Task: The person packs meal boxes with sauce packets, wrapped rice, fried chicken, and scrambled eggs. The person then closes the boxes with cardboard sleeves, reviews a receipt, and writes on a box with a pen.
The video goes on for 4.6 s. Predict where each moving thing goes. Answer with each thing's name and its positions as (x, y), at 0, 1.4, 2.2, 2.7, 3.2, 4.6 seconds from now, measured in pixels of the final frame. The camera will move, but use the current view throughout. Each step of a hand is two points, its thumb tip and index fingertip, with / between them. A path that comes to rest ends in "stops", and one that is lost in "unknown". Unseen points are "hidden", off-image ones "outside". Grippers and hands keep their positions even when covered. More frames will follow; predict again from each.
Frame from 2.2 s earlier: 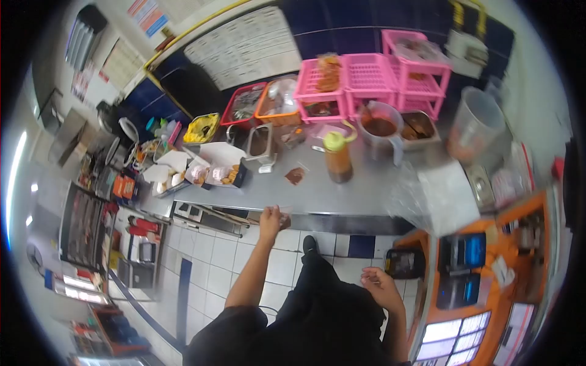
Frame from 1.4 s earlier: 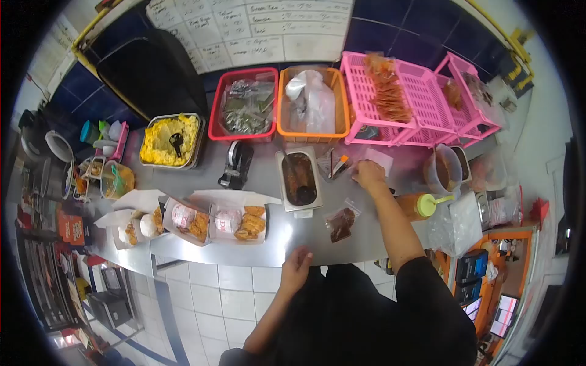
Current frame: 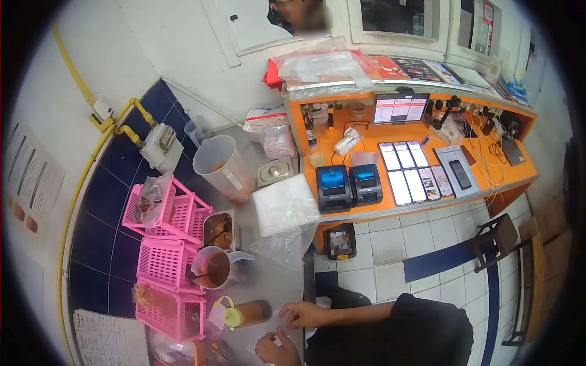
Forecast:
sauce squeeze bottle with yellow-green cap: (247, 314) (247, 314) (247, 314) (244, 323) (218, 314) (198, 299)
small clear sauce bag: (277, 339) (301, 313) (280, 345) outside outside (238, 354)
left hand: (278, 329)/(268, 329) (295, 312)/(302, 311) (287, 341)/(272, 340) outside/(253, 363) (242, 361)/(250, 350) (225, 342)/(236, 326)
right hand: (289, 327)/(281, 319) (315, 320)/(316, 310) (272, 323)/(271, 319) (246, 334)/(225, 318) (227, 330)/(216, 341) (211, 318)/(202, 336)

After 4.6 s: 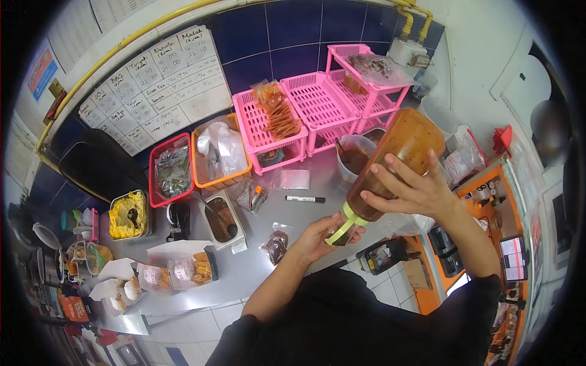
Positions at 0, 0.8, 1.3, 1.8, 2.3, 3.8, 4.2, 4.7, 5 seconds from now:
sauce squeeze bottle with yellow-green cap: (392, 169) (367, 204) (333, 212) stops
small clear sauce bag: (341, 234) (302, 246) (276, 250) (258, 282) (229, 304) (180, 263) (180, 263) (180, 263) hidden
clear packet of brown sauce: (277, 242) (277, 242) (277, 242) (277, 242) (277, 242) (267, 243) (169, 293) (126, 267) hidden
clear packet of brown sauce: (277, 255) (277, 255) (277, 255) (277, 255) (277, 255) (277, 255) (277, 255) (287, 240) (220, 255)
left hand: (335, 212)/(357, 215) (309, 227)/(325, 235) (281, 241)/(297, 253) (263, 294)/(272, 285) (219, 313)/(218, 312) (140, 283)/(139, 277) (164, 293)/(163, 287) (122, 281)/(121, 277) (134, 298)/(133, 288)
right hand: (381, 191)/(367, 192) (374, 217)/(364, 203) (335, 229)/(354, 213) (280, 301)/(281, 296) (224, 320)/(227, 313) (273, 251)/(280, 245) (179, 291)/(178, 284) (284, 237)/(296, 235) (217, 262)/(220, 263)

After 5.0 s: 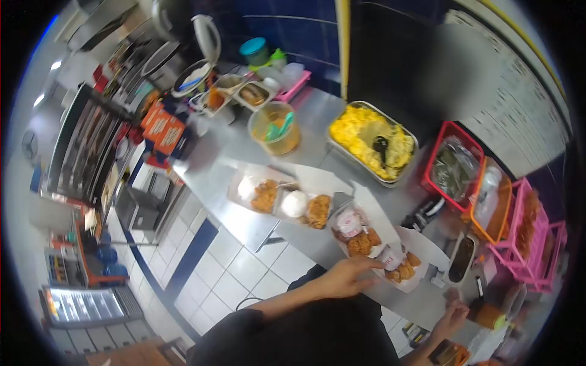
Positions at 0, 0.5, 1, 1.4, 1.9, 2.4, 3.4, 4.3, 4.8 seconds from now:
clear packet of brown sauce: (453, 296) (259, 178) hidden hidden hidden hidden hidden hidden hidden
clear packet of green seaweed: hidden hidden (462, 163) (478, 194) (421, 323) (425, 345) (402, 269) (410, 257) (410, 257)
clear packet of green seaweed: hidden hidden hidden hidden hidden hidden (395, 320) (347, 219) (347, 219)
clear packet of green seaweed: hidden hidden hidden hidden hidden hidden (413, 335) (374, 278) (299, 194)
left hand: (376, 279)/(381, 264) (259, 190)/(255, 173) (319, 232)/(319, 223) (388, 255)/(389, 250) (426, 340)/(429, 332) outside (413, 298)/(409, 293) (366, 275)/(368, 270) (311, 204)/(305, 194)
right hand: (453, 303)/(453, 305) (451, 228)/(454, 220) (454, 163)/(456, 160) (493, 210)/(490, 202) (431, 351)/(434, 341) outside/(435, 364) (405, 340)/(409, 333) (379, 292)/(378, 282) (455, 194)/(459, 185)

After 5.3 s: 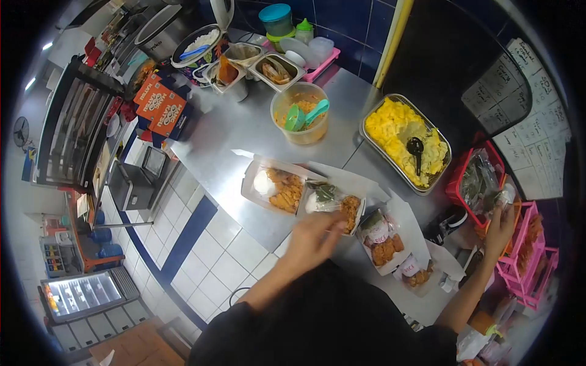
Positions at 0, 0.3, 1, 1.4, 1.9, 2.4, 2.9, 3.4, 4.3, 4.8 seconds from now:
clear packet of green seaweed: (503, 198) (362, 242) hidden hidden hidden hidden hidden hidden hidden hidden
black serving spoon: (415, 148) (415, 148) (416, 148) (430, 132) (411, 135) (416, 145) (412, 149) (464, 252) (468, 210) (415, 149)
metal tray of scrambled eggs: (407, 143) (407, 143) (407, 143) (407, 142) (404, 145) (404, 146) (404, 146) (435, 153) (407, 143) (406, 144)
left hand: (341, 228)/(339, 213) (359, 253)/(364, 229) (335, 123)/(335, 116) (369, 114)/(363, 113) (365, 126)/(362, 124) (367, 122)/(362, 124) (366, 119)/(364, 121) (389, 103)/(385, 91) (369, 114)/(366, 110) (365, 121)/(363, 118)
right hand: (497, 205)/(496, 206) (379, 239)/(388, 241) (419, 153)/(428, 160) (430, 137)/(432, 136) (421, 146)/(418, 145) (422, 155)/(427, 157) (421, 152)/(426, 156) (466, 266)/(466, 275) (472, 227)/(474, 234) (420, 156)/(424, 157)

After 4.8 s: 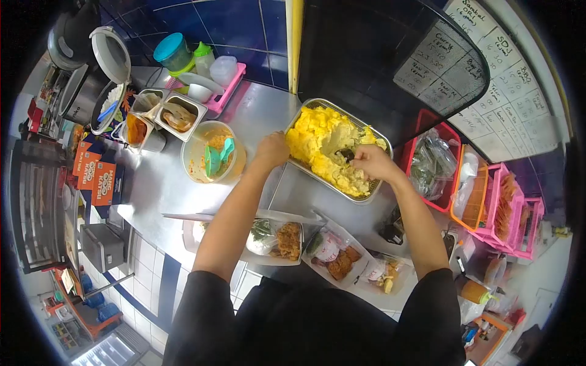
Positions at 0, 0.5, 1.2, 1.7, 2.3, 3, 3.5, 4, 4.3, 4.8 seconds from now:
black serving spoon: (346, 156) (427, 257) (405, 292) (408, 294) (384, 281) (358, 166) (354, 163) (366, 286) (355, 275) (502, 292)
left hand: (282, 142)/(281, 138) (278, 145)/(280, 142) (283, 141)/(288, 142) (283, 141)/(288, 144) (273, 154)/(274, 146) (282, 141)/(279, 141) stops
right hand: (352, 164)/(357, 164) (427, 272)/(429, 278) (398, 304)/(405, 298) (403, 304)/(403, 309) (384, 295)/(389, 297) (368, 176)/(371, 175) (365, 170)/(371, 173) (373, 297)/(379, 302) (352, 292)/(356, 293) (485, 309)/(480, 305)

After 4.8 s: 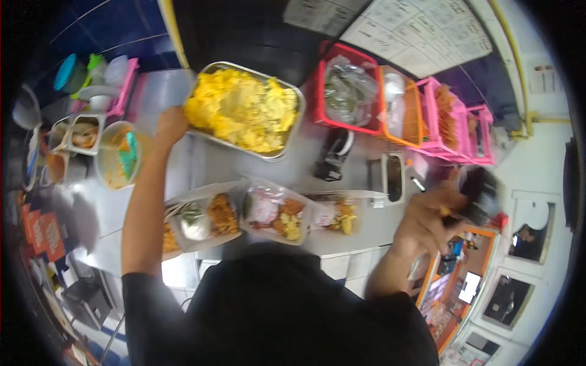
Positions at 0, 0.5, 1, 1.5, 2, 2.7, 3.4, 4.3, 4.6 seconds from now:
black serving spoon: (476, 195) (536, 281) (292, 107) (252, 121) (317, 167) (320, 231) (246, 90) (270, 129) (226, 223)
right hand: (463, 220)/(454, 216) (519, 277)/(511, 273) (305, 118)/(312, 120) (265, 128)/(268, 125) (332, 180)/(343, 184) (331, 247)/(336, 248) (262, 102)/(259, 97) (289, 134)/(301, 138) (243, 231)/(252, 231)

